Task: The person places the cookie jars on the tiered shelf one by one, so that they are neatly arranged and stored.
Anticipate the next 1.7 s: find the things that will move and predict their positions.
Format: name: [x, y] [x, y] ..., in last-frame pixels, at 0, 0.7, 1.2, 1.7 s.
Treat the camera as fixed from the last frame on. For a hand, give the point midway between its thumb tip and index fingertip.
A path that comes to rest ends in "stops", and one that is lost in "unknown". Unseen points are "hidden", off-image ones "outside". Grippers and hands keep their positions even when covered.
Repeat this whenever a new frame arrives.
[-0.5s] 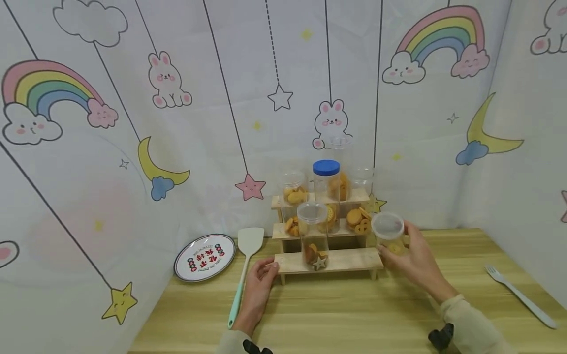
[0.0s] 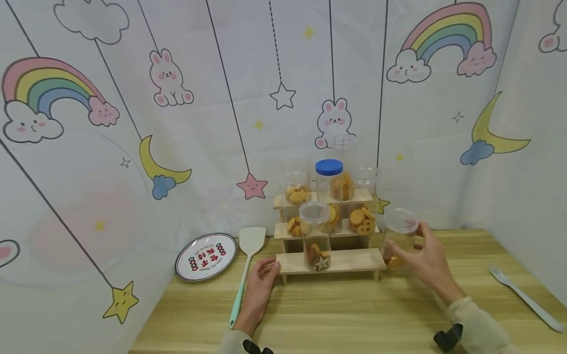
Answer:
clear cookie jar with translucent lid: [398, 241] [385, 234] [354, 235] [354, 234]
right hand: [389, 232] [377, 225] [348, 230] [349, 240]

